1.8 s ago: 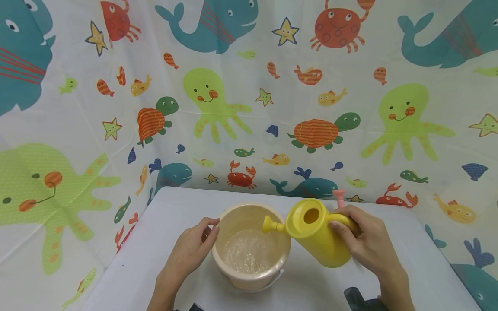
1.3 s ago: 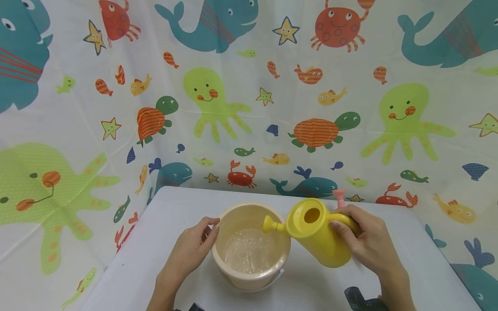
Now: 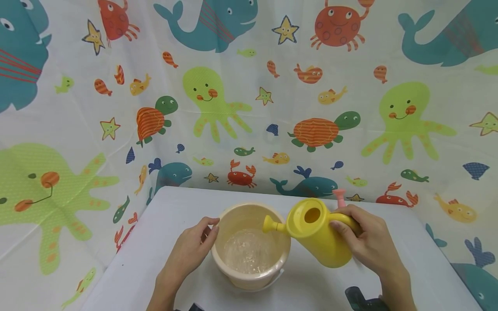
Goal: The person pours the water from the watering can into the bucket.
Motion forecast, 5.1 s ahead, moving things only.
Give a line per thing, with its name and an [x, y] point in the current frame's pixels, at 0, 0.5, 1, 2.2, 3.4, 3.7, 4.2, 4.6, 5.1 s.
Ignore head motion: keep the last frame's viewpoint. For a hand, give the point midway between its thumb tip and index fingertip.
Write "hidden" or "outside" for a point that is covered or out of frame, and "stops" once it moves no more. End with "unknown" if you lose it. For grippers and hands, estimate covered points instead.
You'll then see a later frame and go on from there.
yellow watering can: [318, 232] [318, 232] [318, 232] [317, 234] [311, 240] [311, 240] [312, 240] [312, 233] [310, 233]
right hand: [330, 221] [329, 221] [329, 222] [327, 222] [321, 229] [321, 229] [321, 228] [320, 222] [319, 222]

